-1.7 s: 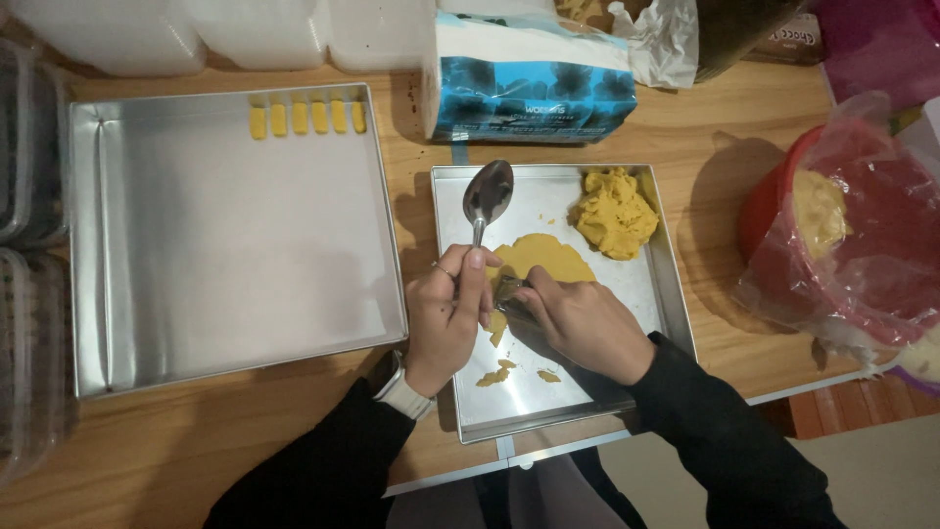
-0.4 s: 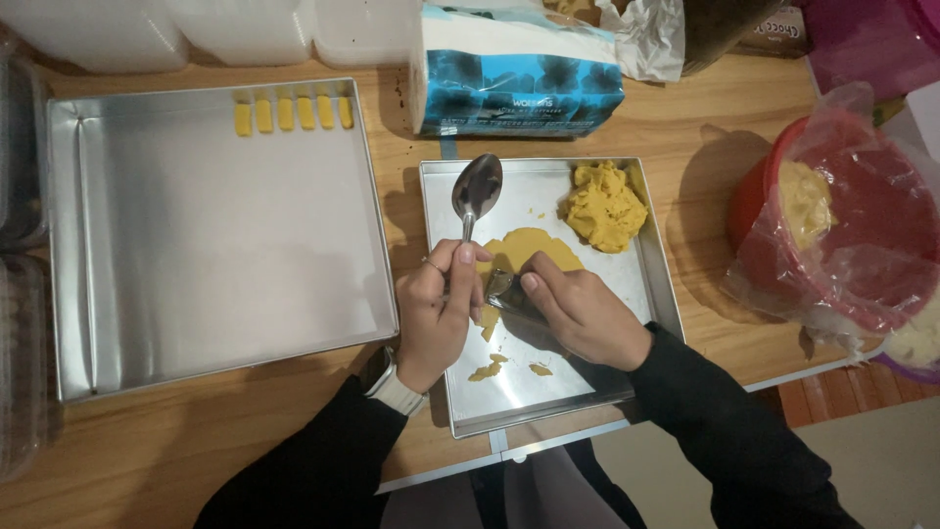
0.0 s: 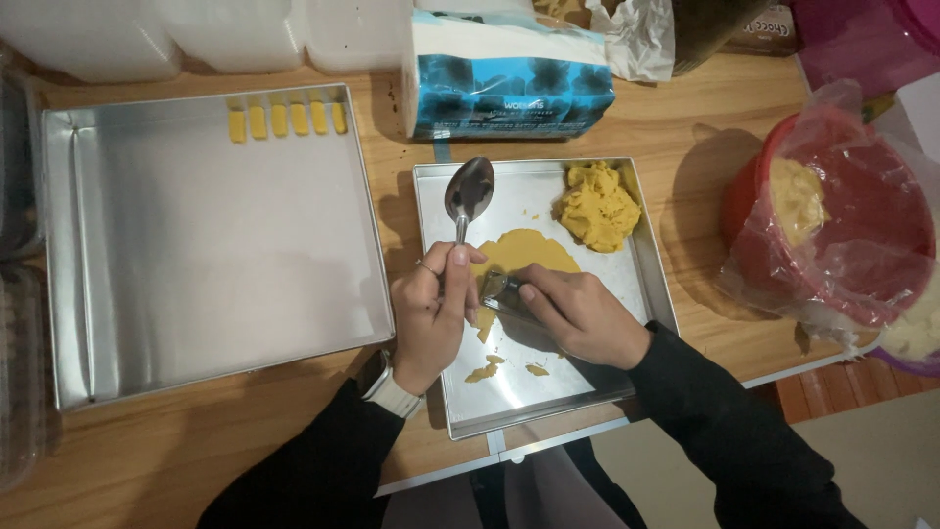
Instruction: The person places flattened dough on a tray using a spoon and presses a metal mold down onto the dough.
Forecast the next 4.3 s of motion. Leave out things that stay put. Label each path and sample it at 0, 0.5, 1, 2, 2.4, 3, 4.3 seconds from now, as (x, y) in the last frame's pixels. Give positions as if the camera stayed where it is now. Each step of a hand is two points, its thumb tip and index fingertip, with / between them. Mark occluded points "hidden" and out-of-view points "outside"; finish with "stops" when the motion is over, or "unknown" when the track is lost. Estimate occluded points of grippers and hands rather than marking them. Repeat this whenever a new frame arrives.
metal dough mold: (507, 294) (509, 292) (511, 295) (511, 308) (512, 309) (524, 297) (642, 305)
right hand: (522, 282)/(511, 290) (514, 278)/(506, 291) (511, 277)/(512, 301) (511, 295)/(510, 312) (512, 297)/(517, 315) (531, 279)/(516, 285) (654, 294)/(658, 264)

